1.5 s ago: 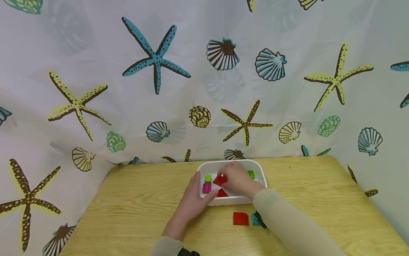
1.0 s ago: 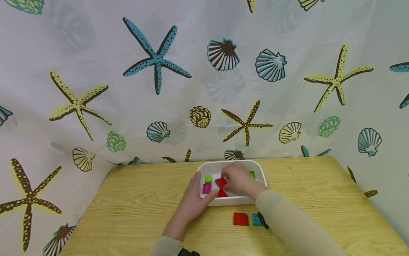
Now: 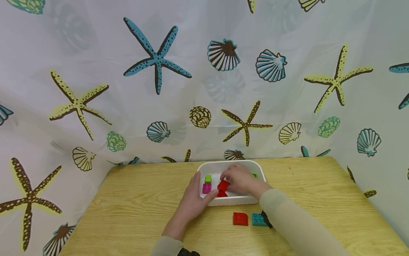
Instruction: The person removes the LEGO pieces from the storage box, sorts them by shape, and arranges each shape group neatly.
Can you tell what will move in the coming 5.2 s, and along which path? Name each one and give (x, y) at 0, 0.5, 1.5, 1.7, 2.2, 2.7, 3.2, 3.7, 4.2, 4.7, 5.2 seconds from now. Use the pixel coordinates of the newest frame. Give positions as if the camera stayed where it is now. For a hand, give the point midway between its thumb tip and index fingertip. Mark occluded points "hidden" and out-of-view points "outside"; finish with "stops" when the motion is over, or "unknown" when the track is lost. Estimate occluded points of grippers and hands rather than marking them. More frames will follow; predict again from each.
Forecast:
red rounded-corner LEGO plate: (223, 186) (224, 185) (230, 175) (233, 173) (245, 175) (264, 183) (282, 195) (294, 203) (298, 214) (297, 220) (297, 220)
right hand: (211, 179) (213, 179) (217, 171) (219, 169) (230, 172) (247, 178) (262, 189) (273, 197) (276, 207) (276, 212) (275, 212)

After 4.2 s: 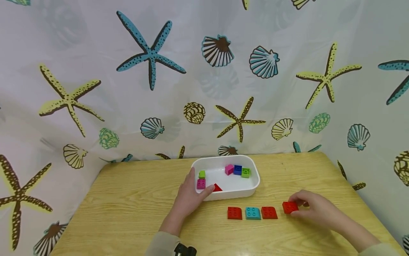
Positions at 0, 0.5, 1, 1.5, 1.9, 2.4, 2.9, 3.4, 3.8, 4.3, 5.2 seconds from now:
right hand: (269, 201) (268, 206) (268, 206) (267, 206) (266, 201) (247, 174) (225, 169) (214, 171) (209, 174) (204, 179) (207, 181)

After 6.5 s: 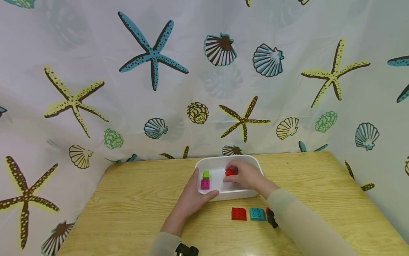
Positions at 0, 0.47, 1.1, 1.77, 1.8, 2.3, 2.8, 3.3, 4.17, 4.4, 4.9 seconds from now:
red rounded-corner LEGO plate: (231, 173) (236, 171) (248, 169) (266, 173) (267, 174) (286, 186) (304, 197) (312, 206) (312, 211) stops
right hand: (213, 172) (216, 169) (227, 167) (245, 172) (245, 172) (261, 182) (277, 193) (284, 201) (283, 205) stops

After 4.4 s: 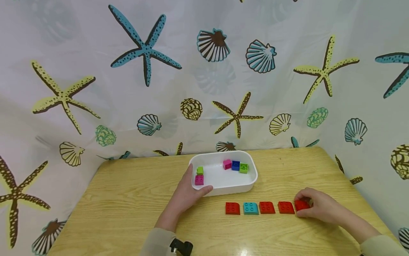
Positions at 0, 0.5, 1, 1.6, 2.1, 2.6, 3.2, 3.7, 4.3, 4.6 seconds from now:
right hand: (275, 200) (274, 200) (275, 200) (274, 197) (267, 176) (249, 163) (233, 158) (229, 160) (224, 160) (225, 160)

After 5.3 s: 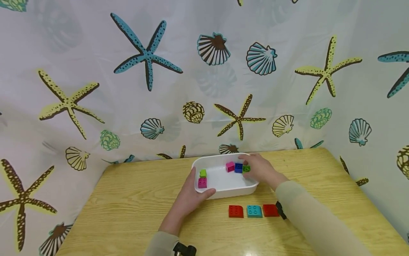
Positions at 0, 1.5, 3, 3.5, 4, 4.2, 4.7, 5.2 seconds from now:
lime green square LEGO brick: (247, 169) (253, 163) (253, 177) (256, 185) (254, 192) (251, 200) (245, 220) (239, 234)
right hand: (226, 163) (231, 158) (236, 172) (236, 180) (234, 187) (231, 193) (226, 212) (221, 226)

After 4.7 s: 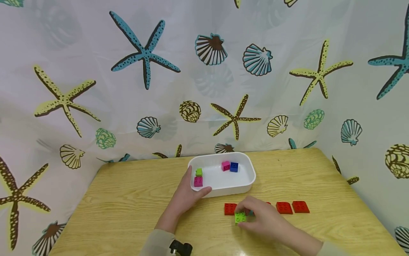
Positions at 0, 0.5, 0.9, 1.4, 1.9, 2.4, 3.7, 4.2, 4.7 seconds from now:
lime green square LEGO brick: (240, 218) (235, 232) (234, 236) stops
right hand: (222, 210) (217, 224) (215, 227) (215, 227) (216, 212) (221, 176) (218, 162) stops

